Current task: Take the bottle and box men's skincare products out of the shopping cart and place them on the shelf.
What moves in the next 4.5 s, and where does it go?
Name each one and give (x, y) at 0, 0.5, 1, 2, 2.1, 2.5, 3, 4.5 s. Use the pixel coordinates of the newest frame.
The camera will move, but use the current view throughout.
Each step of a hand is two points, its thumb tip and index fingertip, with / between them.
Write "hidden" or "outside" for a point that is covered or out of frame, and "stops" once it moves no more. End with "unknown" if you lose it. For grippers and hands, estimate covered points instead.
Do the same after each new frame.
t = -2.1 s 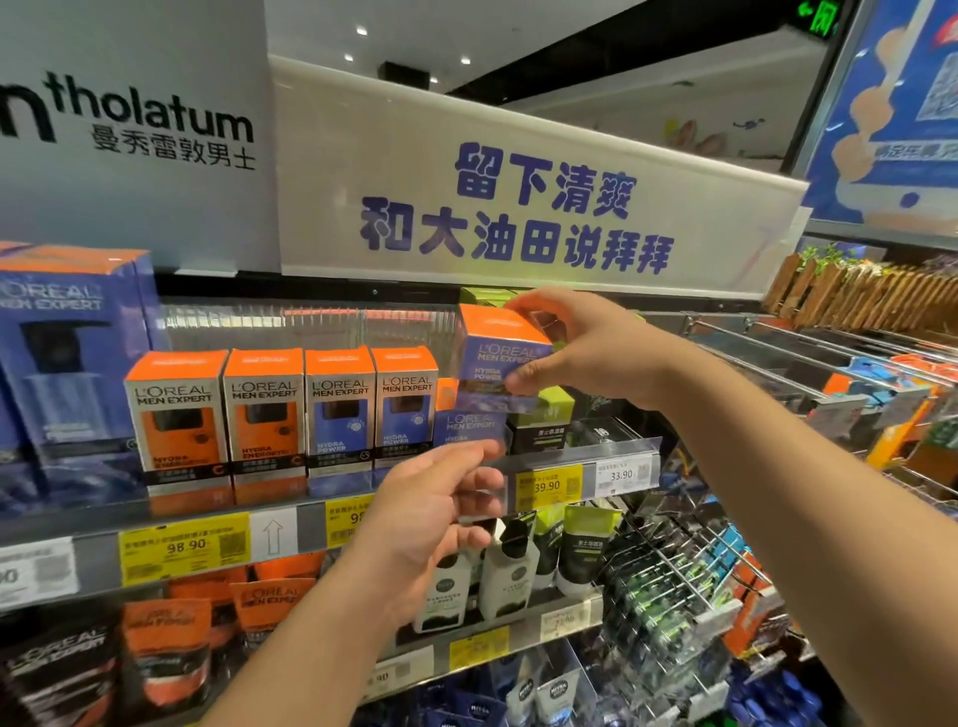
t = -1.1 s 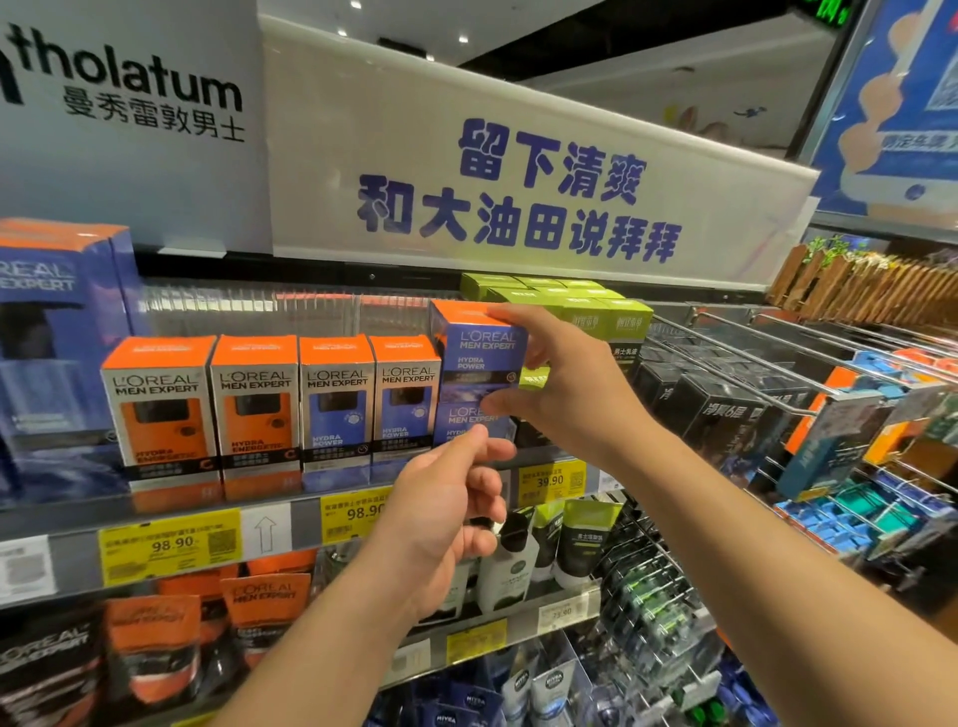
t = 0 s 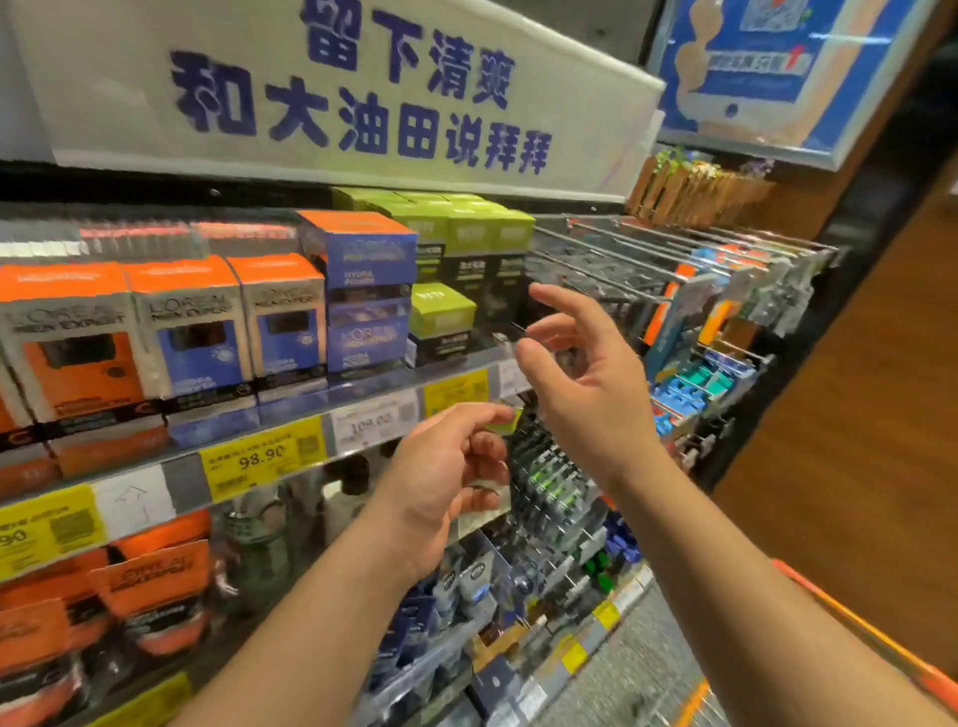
shopping cart with orange trim: (808, 690) (808, 690) outside outside outside (878, 685) (876, 673) (863, 626)
short green and black cream box: hidden hidden (681, 717) (681, 717) (681, 717) (681, 717) (681, 717) (680, 691)
left hand: (494, 409)/(519, 415) (732, 654)/(748, 666) outside outside outside outside/(764, 712) (785, 711)/(748, 717) (696, 635)/(690, 650)
right hand: (523, 341)/(531, 289) (807, 687)/(813, 648) outside outside outside outside outside (678, 694)/(693, 696)

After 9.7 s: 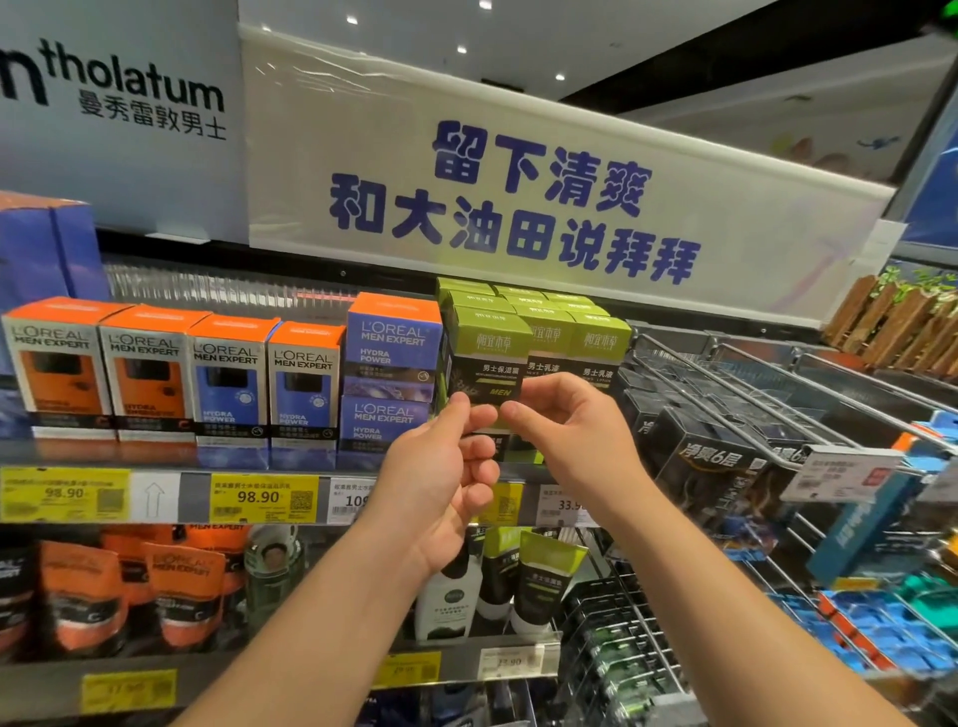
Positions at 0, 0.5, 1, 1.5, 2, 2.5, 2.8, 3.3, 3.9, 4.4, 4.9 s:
left hand: (466, 396)/(496, 417) (540, 437)/(590, 472) outside outside outside outside outside outside outside outside outside
right hand: (501, 406)/(514, 390) (619, 477)/(608, 476) outside outside outside outside outside outside outside outside outside

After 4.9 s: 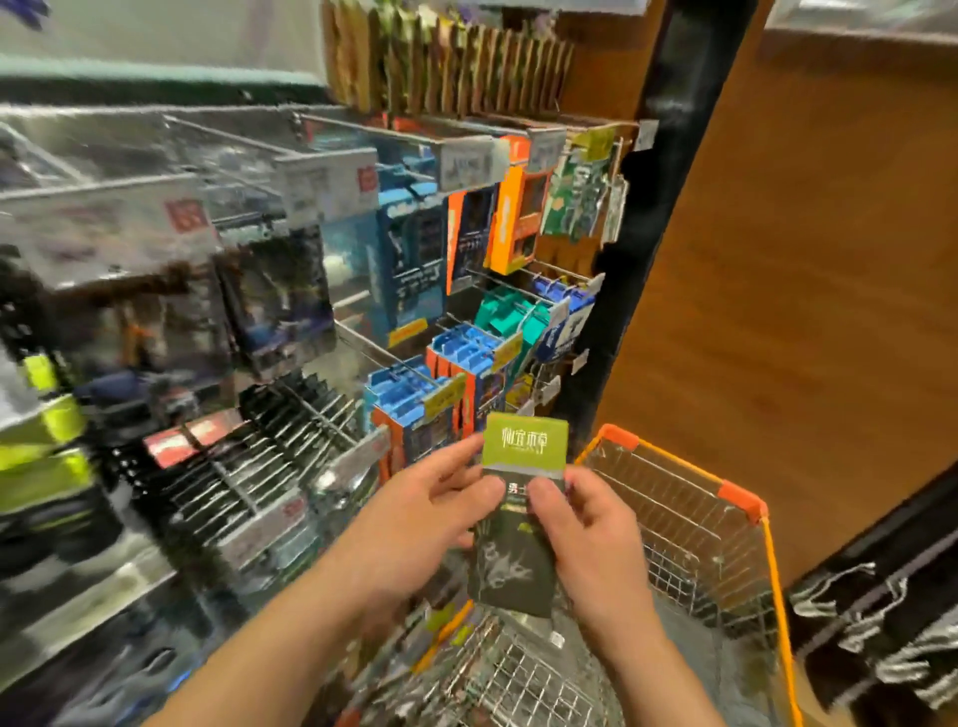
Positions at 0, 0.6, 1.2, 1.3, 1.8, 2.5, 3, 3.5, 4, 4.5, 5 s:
tall green and black lotion box: (518, 513) (104, 509) outside outside outside outside outside stops
left hand: (504, 473)/(500, 436) (138, 515)/(128, 424) outside outside outside outside outside outside (412, 485)/(435, 463) (593, 563)/(588, 562) (572, 563)/(577, 568)
right hand: (521, 480)/(517, 488) (181, 486)/(194, 443) outside outside outside outside outside (26, 396)/(14, 364) (465, 507)/(477, 476) (635, 596)/(659, 573) (574, 639)/(593, 622)

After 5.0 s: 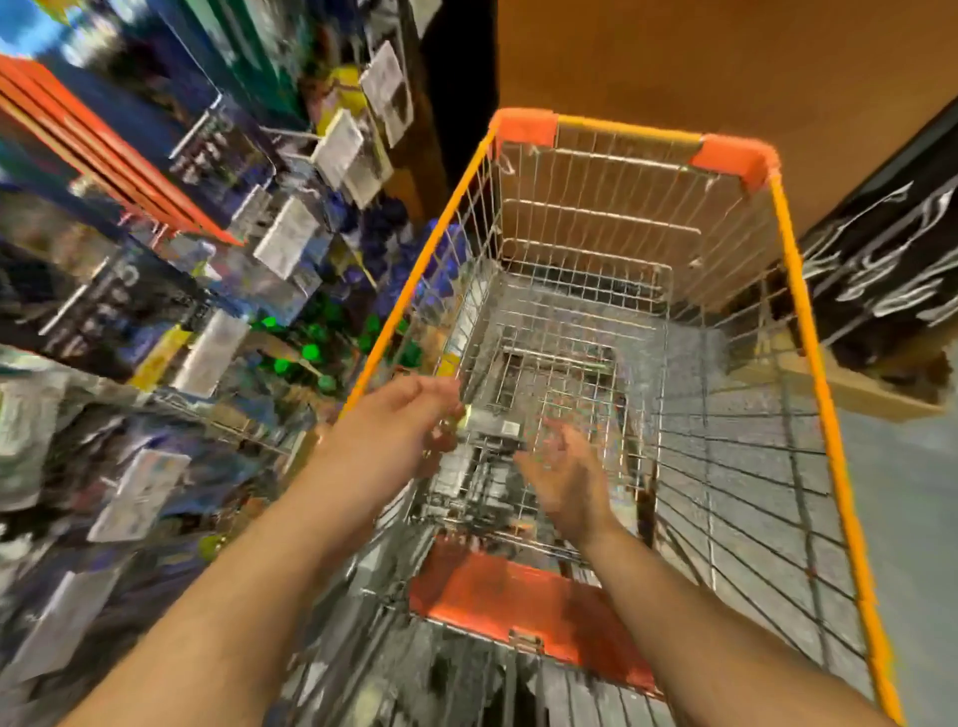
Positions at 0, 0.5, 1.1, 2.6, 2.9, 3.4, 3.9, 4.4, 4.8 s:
tall green and black lotion box: (491, 426) (492, 425) (501, 444) hidden hidden hidden hidden hidden hidden
left hand: (453, 389)/(467, 390) (466, 392)/(479, 401) (474, 404)/(470, 407) unknown
right hand: (512, 453)/(538, 418) (516, 450)/(522, 403) (523, 471)/(527, 449) unknown

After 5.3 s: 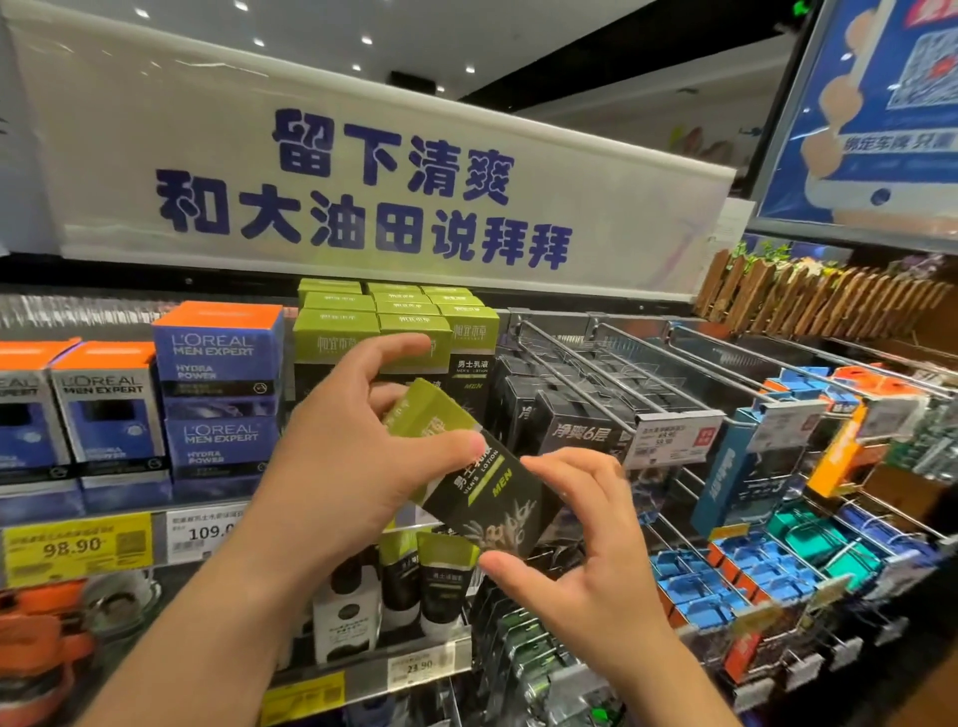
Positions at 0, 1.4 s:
tall green and black lotion box: (472, 472) (481, 384)
left hand: (484, 443)/(433, 334) (448, 423)/(438, 390)
right hand: (486, 552)/(517, 461) (449, 424)/(494, 400)

